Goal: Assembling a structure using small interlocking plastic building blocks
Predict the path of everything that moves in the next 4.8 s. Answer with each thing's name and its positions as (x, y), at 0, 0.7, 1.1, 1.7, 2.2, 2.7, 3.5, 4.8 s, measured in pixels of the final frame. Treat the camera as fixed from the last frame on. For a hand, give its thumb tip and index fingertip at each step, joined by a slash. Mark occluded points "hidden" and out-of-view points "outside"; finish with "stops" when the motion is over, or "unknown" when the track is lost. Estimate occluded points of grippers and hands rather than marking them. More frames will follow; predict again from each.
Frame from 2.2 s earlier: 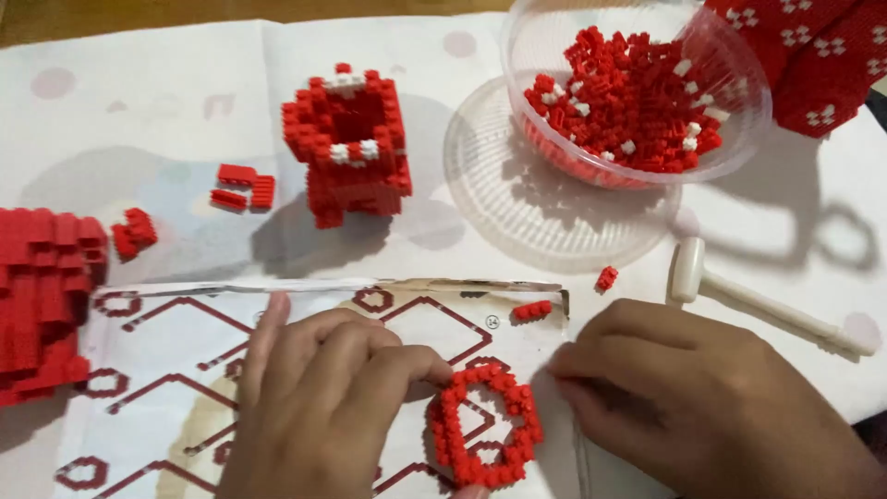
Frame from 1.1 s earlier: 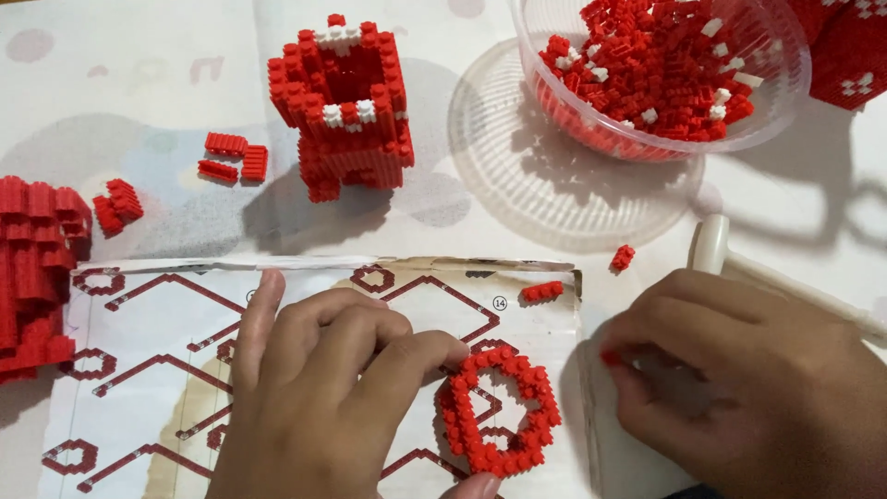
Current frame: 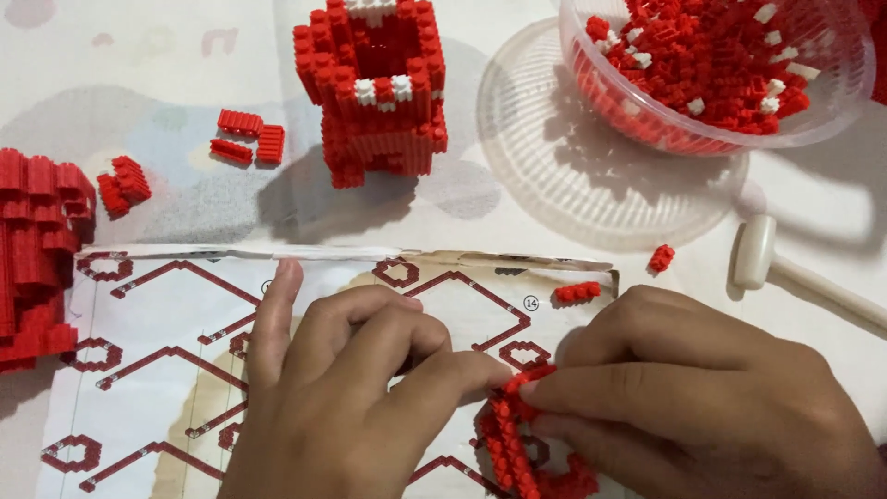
red block ring: (534, 441) (530, 444) (521, 441) (525, 443) (529, 442) (554, 435) (530, 463) (544, 460)
long red brick: (577, 291) (577, 291) (577, 291) (577, 291) (577, 291) (577, 291) (583, 291) (595, 323)
left hand: (526, 441)/(504, 380) (532, 435)/(510, 376) outside/(501, 370) outside/(511, 370) outside/(507, 376) outside/(507, 384) (533, 475)/(470, 438) (514, 457)/(500, 418)
right hand: (545, 418)/(526, 394) (542, 410)/(520, 389) (563, 424)/(534, 398) unknown

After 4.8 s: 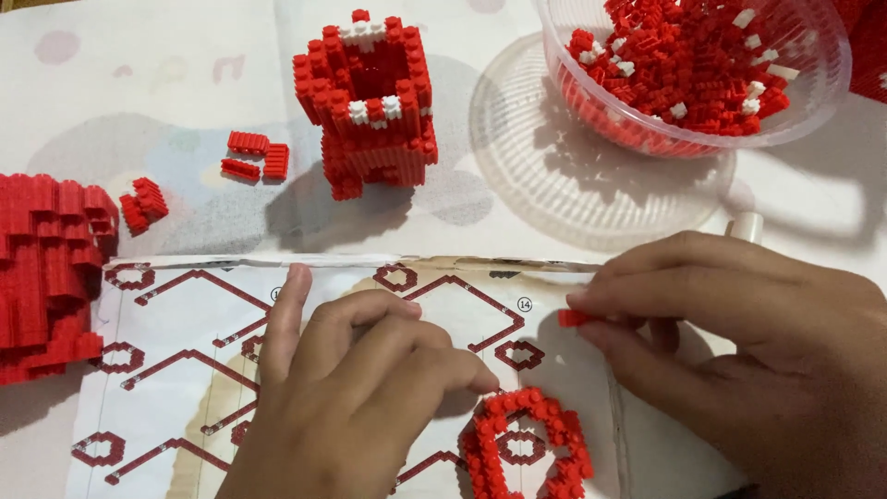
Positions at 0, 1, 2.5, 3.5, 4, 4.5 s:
long red brick: (577, 317) (547, 360) (526, 390) stops
left hand: (496, 443)/(488, 410) (499, 448)/(518, 444) (483, 412)/(521, 378) (502, 455)/(522, 453) (495, 448)/(523, 446) (498, 451)/(517, 454)
right hand: (587, 315)/(572, 305) (566, 362)/(550, 348) (545, 397)/(550, 415) (554, 395)/(562, 419) (560, 395)/(564, 421) (552, 401)/(559, 420)

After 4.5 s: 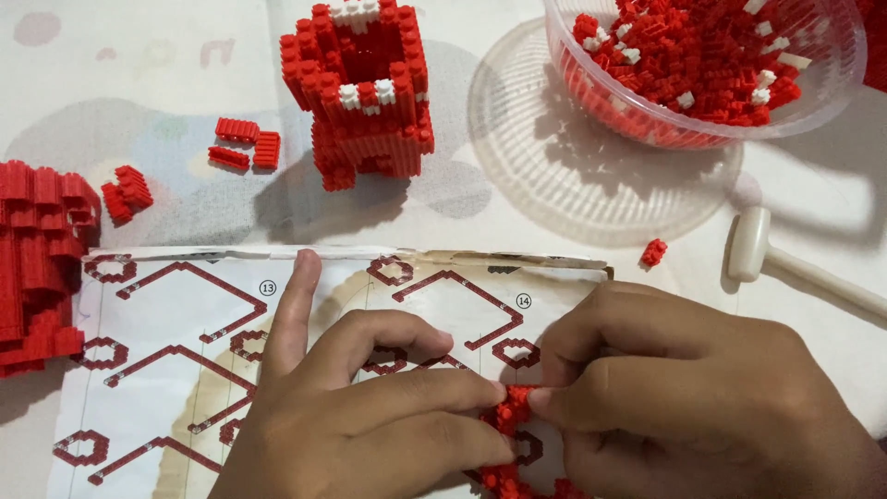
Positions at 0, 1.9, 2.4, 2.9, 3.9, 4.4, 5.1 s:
red block ring: (520, 450) (540, 440) (549, 446) (556, 453) (560, 439) (563, 444) (551, 443)
long red brick: (525, 392) (543, 384) (549, 385) (546, 390) hidden hidden hidden
left hand: (499, 458)/(518, 459) (513, 386)/(515, 405) (520, 386)/(495, 427) (522, 409)/(503, 411) (487, 382)/(551, 356) (546, 448)/(553, 357) (532, 432)/(525, 372)

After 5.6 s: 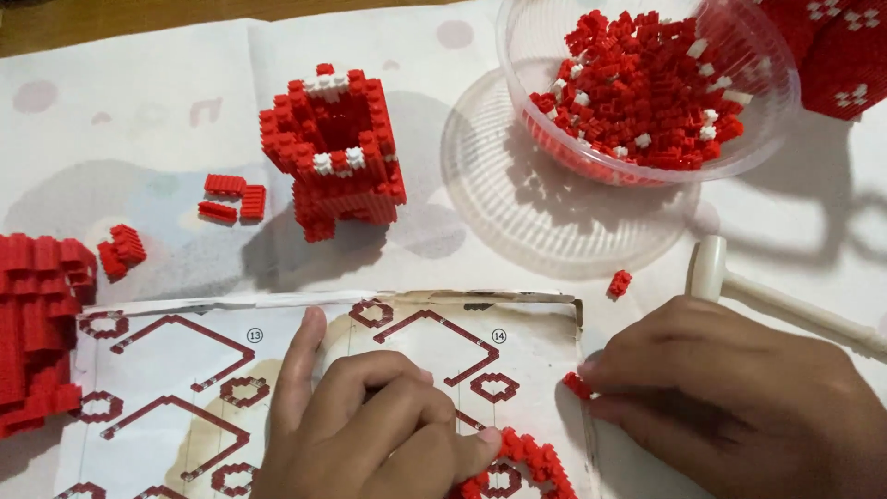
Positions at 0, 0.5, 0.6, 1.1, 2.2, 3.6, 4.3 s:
red block ring: (516, 473) (517, 475) (518, 475) (515, 475) (496, 467) (485, 481) (477, 489)
small red brick: (578, 385) (565, 394) (557, 406) (555, 406) (521, 440) hidden hidden
left hand: (495, 423)/(447, 454) (499, 426)/(488, 438) (504, 425)/(475, 445) (501, 426)/(475, 445) (502, 423)/(480, 448) (483, 445)/(476, 444) (490, 461)/(486, 442)
right hand: (600, 405)/(585, 369) (581, 403)/(572, 375) (574, 423)/(573, 396) (567, 416)/(558, 383) (563, 421)/(550, 406) (574, 454)/(545, 448) (558, 404)/(547, 479)

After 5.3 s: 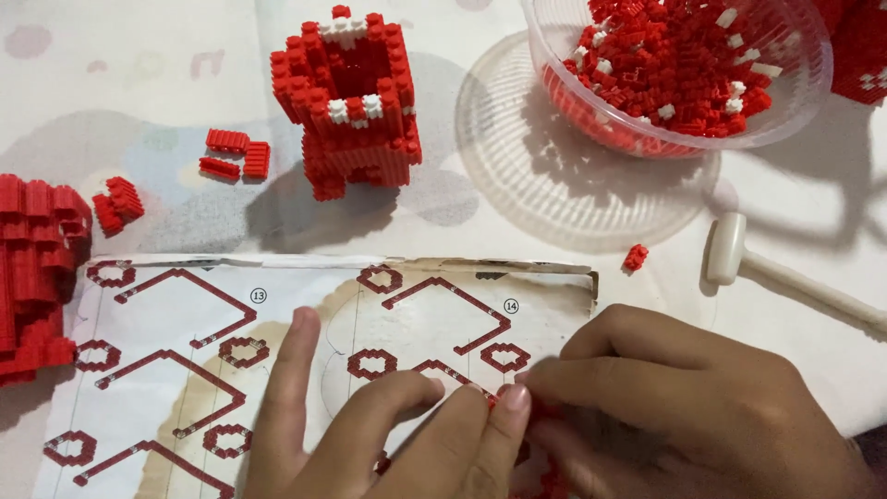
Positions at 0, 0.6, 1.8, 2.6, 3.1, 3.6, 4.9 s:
red block ring: (538, 450) (542, 451) (515, 461) (522, 452) (505, 438) (497, 434) (486, 452)
small white plastic mallet: (793, 283) (793, 283) (793, 283) (793, 283) (721, 336) (666, 376) (795, 395)
left hand: (496, 383)/(504, 395) (508, 403)/(480, 397) (481, 447)/(497, 389) outside/(504, 383) outside/(474, 372) outside/(472, 375) outside/(461, 383)
right hand: (543, 423)/(518, 407) (538, 403)/(522, 395) (526, 426)/(518, 412) (728, 463)/(693, 432) unknown

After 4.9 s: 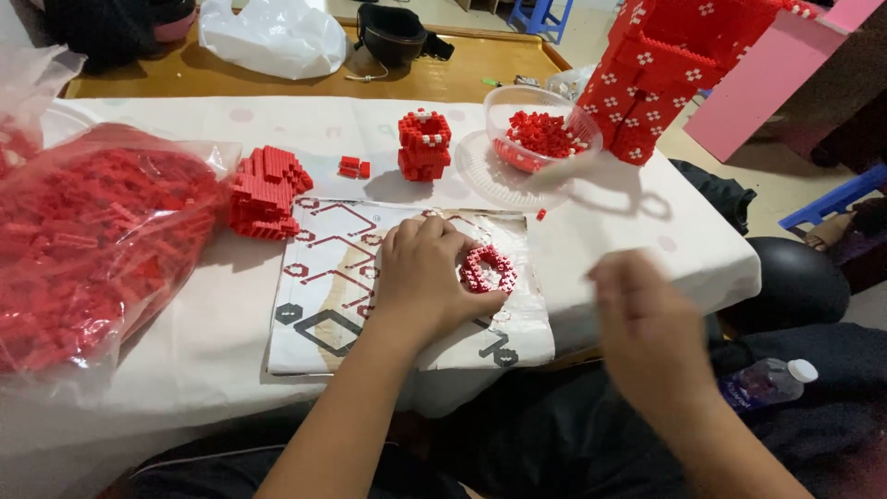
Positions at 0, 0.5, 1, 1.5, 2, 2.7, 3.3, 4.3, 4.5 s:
small white plastic mallet: (585, 215) (609, 202) (632, 195) (640, 192) (632, 188) (656, 187) (593, 205) (555, 211) (554, 205)
left hand: (506, 297)/(473, 251) (504, 298)/(473, 252) (505, 298)/(473, 252) (506, 297)/(473, 255) (507, 298)/(473, 254) (507, 299)/(471, 256) (507, 297)/(473, 254) (509, 312)/(465, 256) (495, 253)/(466, 261)
right hand: (588, 286)/(585, 296) (590, 275)/(585, 289) (597, 275)/(585, 291) (594, 277)/(586, 305) (593, 274)/(595, 321) (601, 284)/(602, 321) (608, 260)/(607, 313) (575, 230)/(578, 252) (575, 233)/(581, 250)

